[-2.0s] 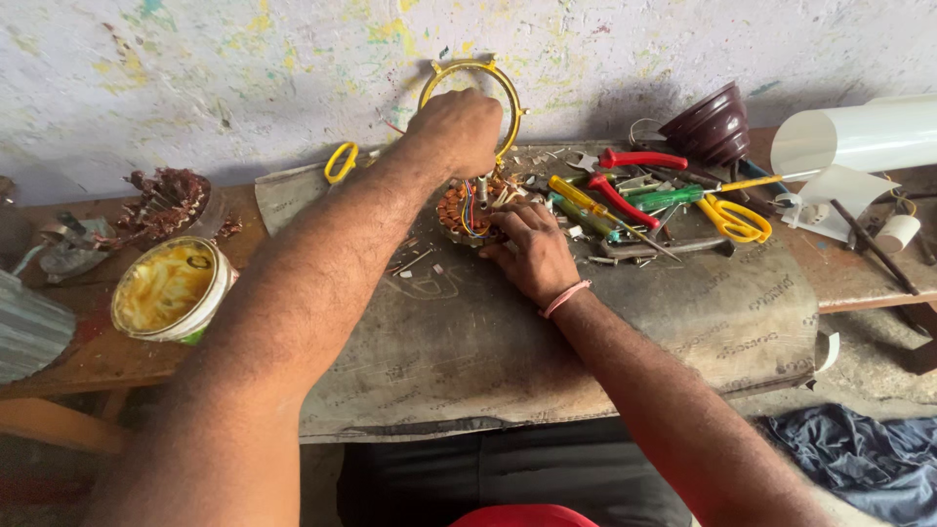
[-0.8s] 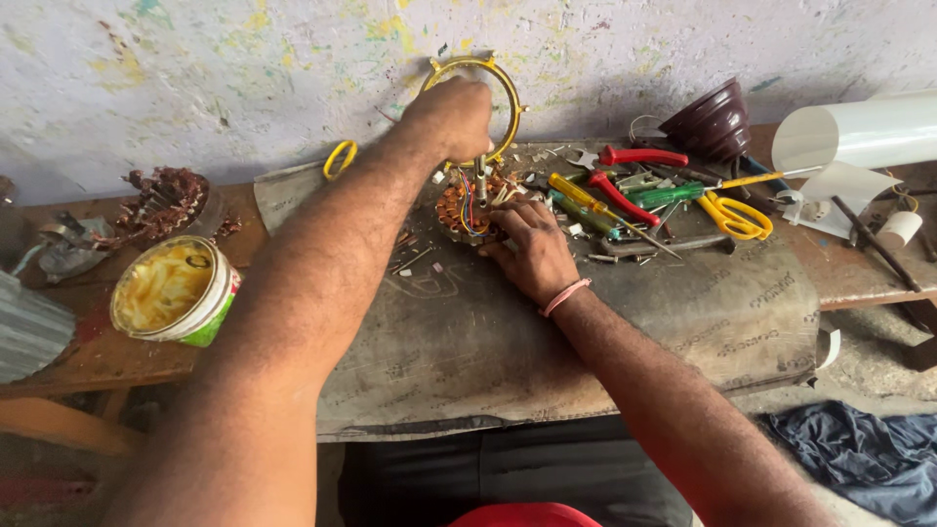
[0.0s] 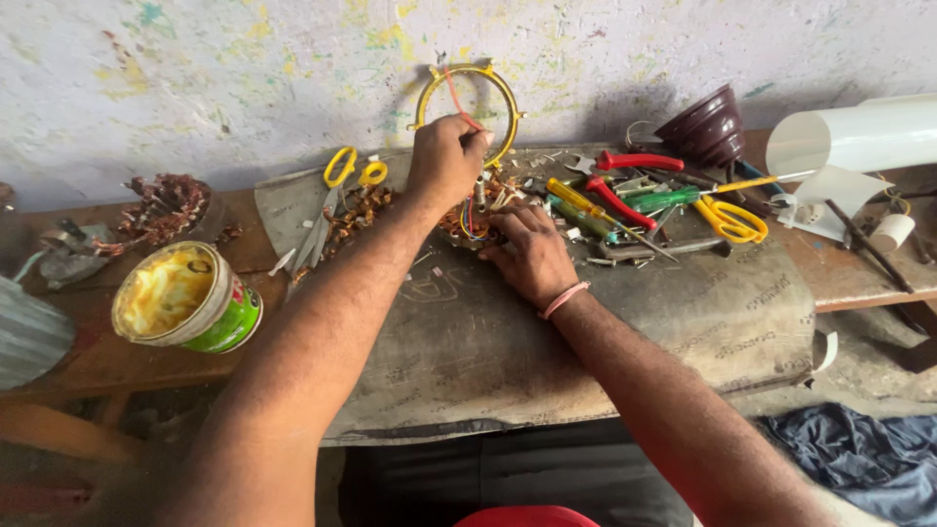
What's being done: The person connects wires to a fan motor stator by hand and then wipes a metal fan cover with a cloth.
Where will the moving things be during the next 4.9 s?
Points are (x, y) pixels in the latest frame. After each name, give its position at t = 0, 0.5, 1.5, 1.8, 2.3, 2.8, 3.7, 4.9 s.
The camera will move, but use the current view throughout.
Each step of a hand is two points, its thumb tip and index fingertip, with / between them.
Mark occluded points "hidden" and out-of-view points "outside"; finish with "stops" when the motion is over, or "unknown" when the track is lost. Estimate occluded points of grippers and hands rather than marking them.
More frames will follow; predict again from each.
copper-wound fan stator: (476, 214) (476, 213) (481, 220) (480, 216) (483, 209) (481, 218) (488, 218) (487, 230)
yellow-handled screwdriver: (599, 214) (599, 214) (599, 214) (589, 204) (633, 124) (564, 164) (565, 163) (522, 180)
red lead wire: (457, 101) (484, 98) (475, 110) (441, 110) (444, 94) (448, 104) (440, 140) (463, 205)
left hand: (490, 134)/(483, 134) (486, 135)/(478, 135) (486, 155)/(477, 156) (468, 154)/(463, 155) (475, 149)/(473, 149) (475, 160)/(476, 156) (484, 163)/(482, 160) (488, 201)/(484, 193)
right hand: (484, 257)/(486, 219) (485, 260)/(487, 221) (516, 214)/(525, 198) (615, 215)/(614, 209) (611, 159)/(614, 132) (540, 174)/(544, 167) (546, 170)/(545, 174) (494, 238)/(502, 223)

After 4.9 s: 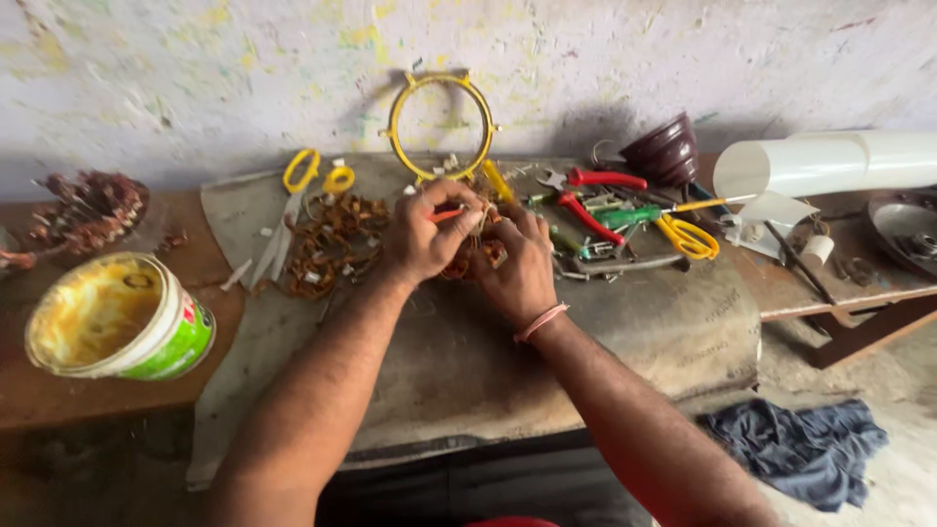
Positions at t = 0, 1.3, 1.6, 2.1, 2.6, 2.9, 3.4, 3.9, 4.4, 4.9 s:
red lead wire: (447, 215) (509, 182) (506, 156) (507, 177) (499, 178) (482, 177) stops
left hand: (476, 212)/(470, 204) (495, 203)/(486, 197) (495, 196)/(484, 190) (503, 202)/(484, 196) (506, 200)/(487, 195) (426, 220)/(415, 227) (434, 210)/(419, 218) (456, 240)/(446, 236) (469, 242)/(463, 238) (470, 251)/(469, 230)

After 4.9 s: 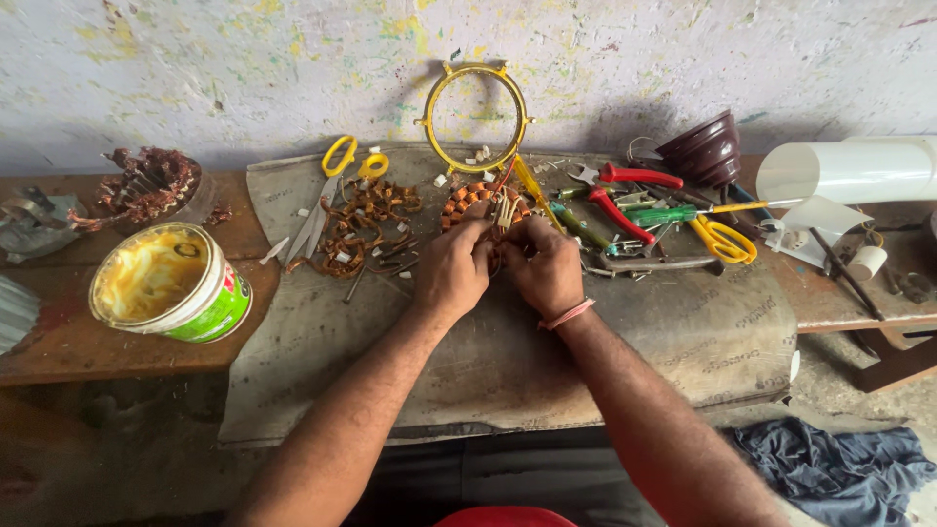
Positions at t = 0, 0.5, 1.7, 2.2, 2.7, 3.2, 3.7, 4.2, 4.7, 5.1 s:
left hand: (487, 243)/(488, 222) (485, 247)/(486, 234) stops
right hand: (508, 245)/(511, 237) (507, 248)/(500, 243) (519, 236)/(518, 226) (504, 252)/(498, 229) (518, 240)/(503, 222) (500, 240)/(499, 235) (511, 255)/(492, 229) (507, 254)/(497, 228) (498, 226)/(502, 235) (505, 253)/(490, 228)

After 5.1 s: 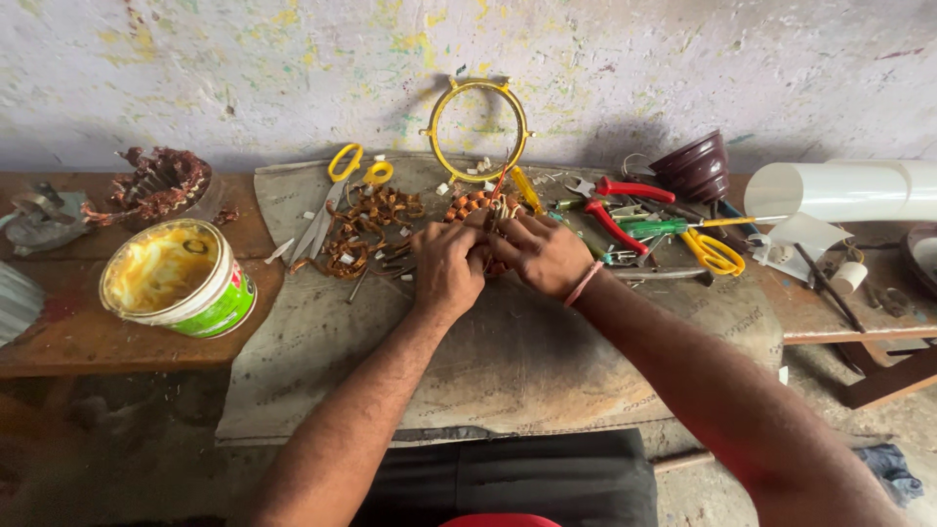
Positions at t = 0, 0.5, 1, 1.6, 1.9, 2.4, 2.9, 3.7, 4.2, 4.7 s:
red lead wire: (501, 179) (501, 179) (501, 179) (501, 179) (501, 179) (501, 179) (501, 179) (501, 179) (501, 179) (533, 184)
left hand: (478, 250)/(484, 244) (482, 250)/(487, 244) (478, 250)/(484, 237) (488, 249)/(480, 235) (508, 255)/(481, 243) (491, 241)/(478, 226) (497, 236)/(478, 242) (485, 237)/(472, 241) (473, 233)/(465, 225) (471, 236)/(462, 225)
right hand: (506, 260)/(493, 236) (493, 251)/(497, 252) (503, 266)/(493, 239) (527, 224)/(543, 240) (540, 231)/(545, 241) (538, 233)/(546, 242) (536, 234)/(544, 244) (484, 281)/(513, 200) (480, 279)/(523, 215) (517, 215)/(529, 186)

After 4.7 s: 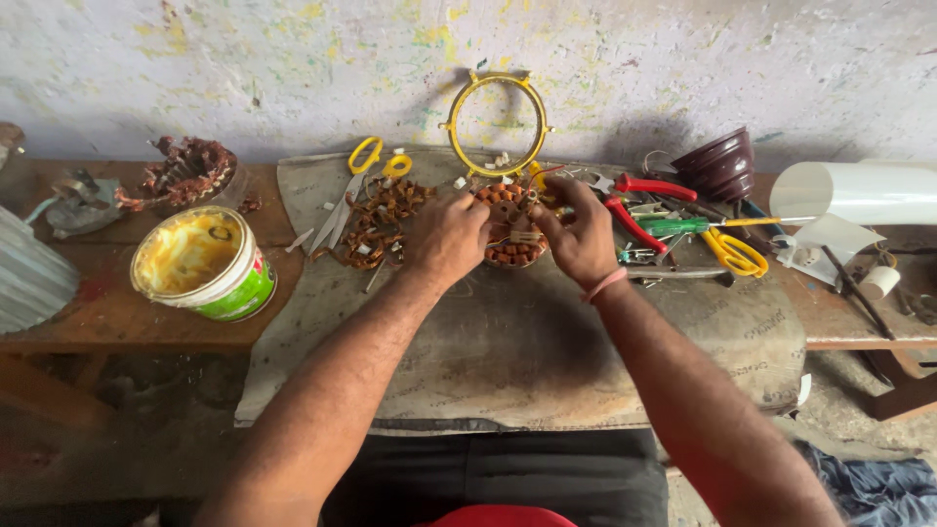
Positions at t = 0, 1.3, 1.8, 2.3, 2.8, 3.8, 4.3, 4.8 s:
red lead wire: (550, 173) (559, 191) (569, 190) (570, 190) (574, 193) (572, 192) (578, 182) (585, 180)
left hand: (488, 228)/(480, 217) (484, 230)/(479, 216) (494, 227)/(487, 229) (521, 223)/(497, 223) (490, 235)/(483, 236) (493, 233)/(488, 225) (503, 230)/(497, 224) (515, 216)/(491, 224)
right hand: (535, 207)/(548, 179) (535, 195)/(532, 187) (531, 195)/(533, 186) (529, 194)/(534, 188) (530, 196)/(535, 190) (530, 194)/(534, 184) (537, 181)/(544, 174) (542, 180)/(548, 174)

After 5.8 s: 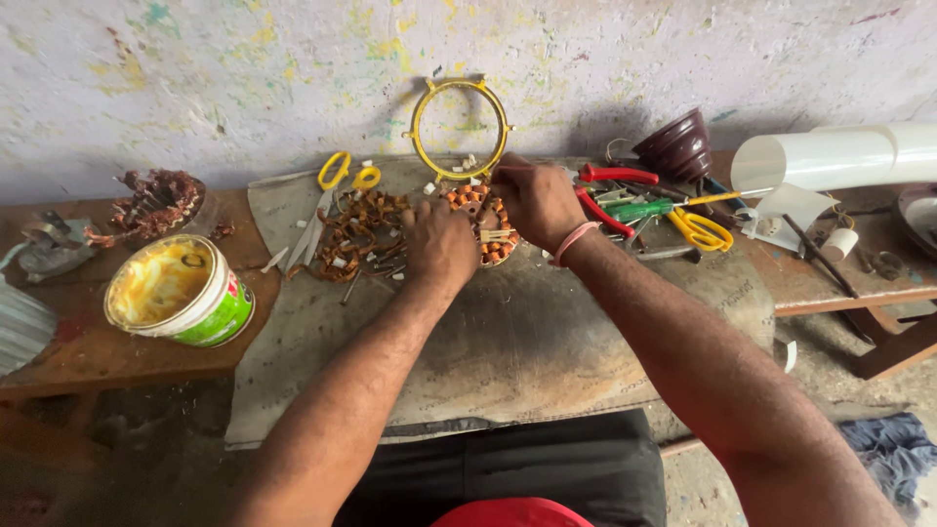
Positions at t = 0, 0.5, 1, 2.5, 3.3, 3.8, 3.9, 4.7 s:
red lead wire: (512, 167) (513, 162) (498, 196) (513, 143) (446, 235) (488, 199) (488, 198) (522, 162)
left hand: (461, 237)/(461, 233) (475, 225)/(468, 221) (465, 232)/(465, 225) (483, 225)/(463, 232) (467, 229)/(474, 209) (465, 233)/(464, 222) (466, 234)/(467, 226) (469, 229)/(466, 229)

